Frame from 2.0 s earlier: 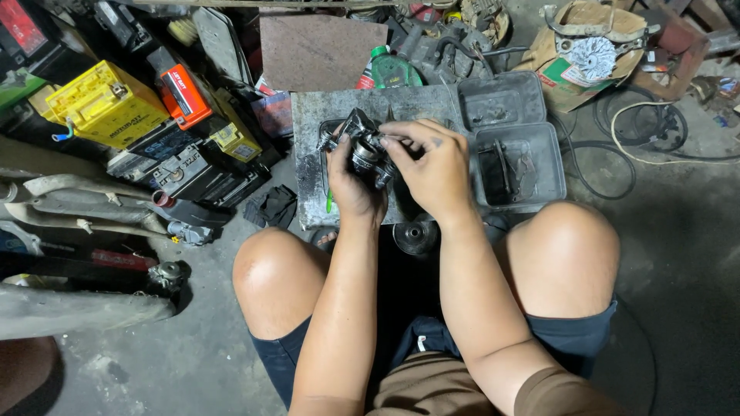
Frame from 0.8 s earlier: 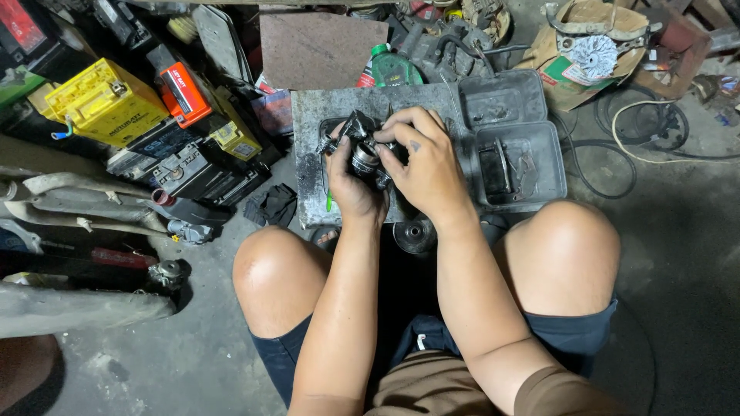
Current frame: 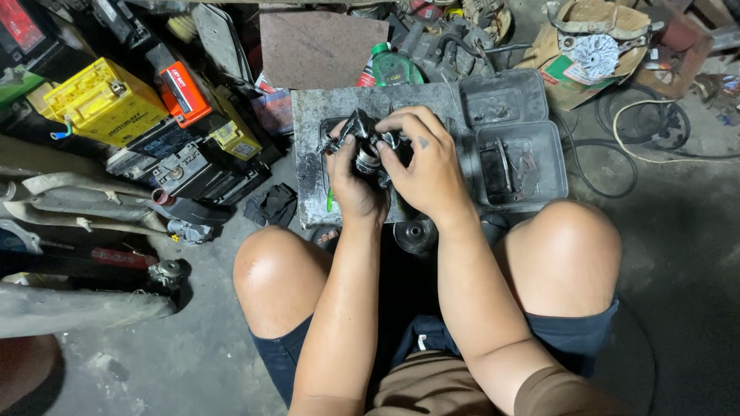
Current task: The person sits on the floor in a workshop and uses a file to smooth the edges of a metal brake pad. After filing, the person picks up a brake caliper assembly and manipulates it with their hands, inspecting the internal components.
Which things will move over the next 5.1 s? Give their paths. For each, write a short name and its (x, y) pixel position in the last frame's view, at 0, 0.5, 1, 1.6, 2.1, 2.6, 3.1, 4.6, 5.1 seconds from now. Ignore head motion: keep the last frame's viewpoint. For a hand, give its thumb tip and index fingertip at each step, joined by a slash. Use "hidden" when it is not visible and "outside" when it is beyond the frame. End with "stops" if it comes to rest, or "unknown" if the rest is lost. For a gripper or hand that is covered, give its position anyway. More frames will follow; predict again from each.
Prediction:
dark metal caliper-like assembly: (367, 147) (377, 146) (383, 148) (385, 151) (375, 149) (370, 148) (375, 150) (385, 149) (382, 148)
grey metal bracket with pins: (504, 165) (504, 165) (504, 165) (504, 165) (504, 165) hidden hidden (468, 103) (410, 114)
left hand: (350, 142)/(344, 130) (367, 137)/(363, 126) (375, 139)/(374, 126) (362, 136)/(377, 126) (351, 129)/(365, 120) (325, 133)/(357, 122) (332, 131)/(365, 122) stops
right hand: (381, 143)/(377, 130) (382, 150)/(383, 122) (394, 150)/(390, 124) (395, 147)/(393, 129) (394, 132)/(391, 116) (427, 133)/(428, 129) (496, 141)/(499, 139) (493, 126)/(465, 124) (429, 140)/(411, 138)

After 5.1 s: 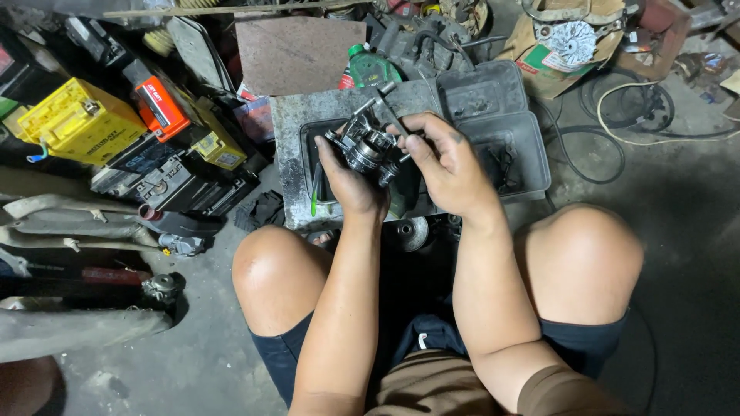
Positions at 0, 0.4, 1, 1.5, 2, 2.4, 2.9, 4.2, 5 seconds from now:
dark metal caliper-like assembly: (367, 149) (362, 151) (358, 152) (356, 150) (356, 148) (351, 145) (354, 144) stops
grey metal bracket with pins: (390, 113) (375, 122) (364, 130) (360, 132) (354, 139) (344, 147) (347, 164) stops
left hand: (312, 138)/(346, 127) (311, 140)/(342, 130) (300, 143)/(332, 128) (306, 144)/(336, 130) (309, 141)/(337, 131) (326, 147)/(347, 135) (303, 149)/(338, 118) (312, 137)/(343, 118) (307, 136)/(336, 121)
right hand: (411, 138)/(393, 137) (394, 139)/(381, 140) (385, 146)/(371, 143) (382, 146)/(366, 141) (377, 149)/(358, 139) (364, 157)/(357, 148) (382, 145)/(387, 106) (364, 170)/(367, 108) (371, 155)/(369, 109)

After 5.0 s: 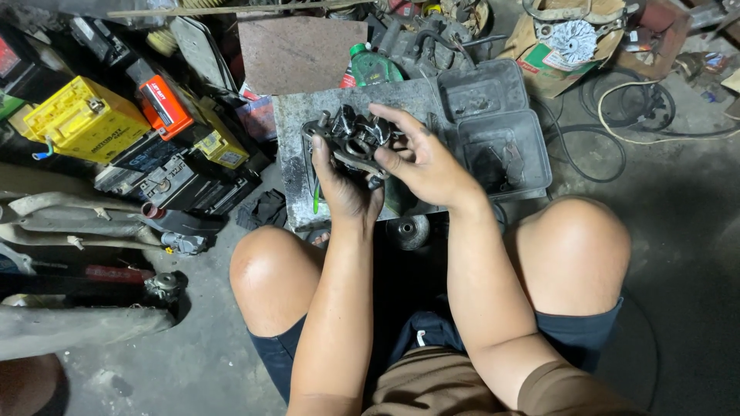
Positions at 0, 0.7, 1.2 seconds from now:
left hand: (308, 134)/(337, 119) (328, 129)/(352, 121) (329, 133)/(352, 121)
right hand: (372, 153)/(370, 107) (410, 127)/(397, 115) (429, 139)/(432, 137)

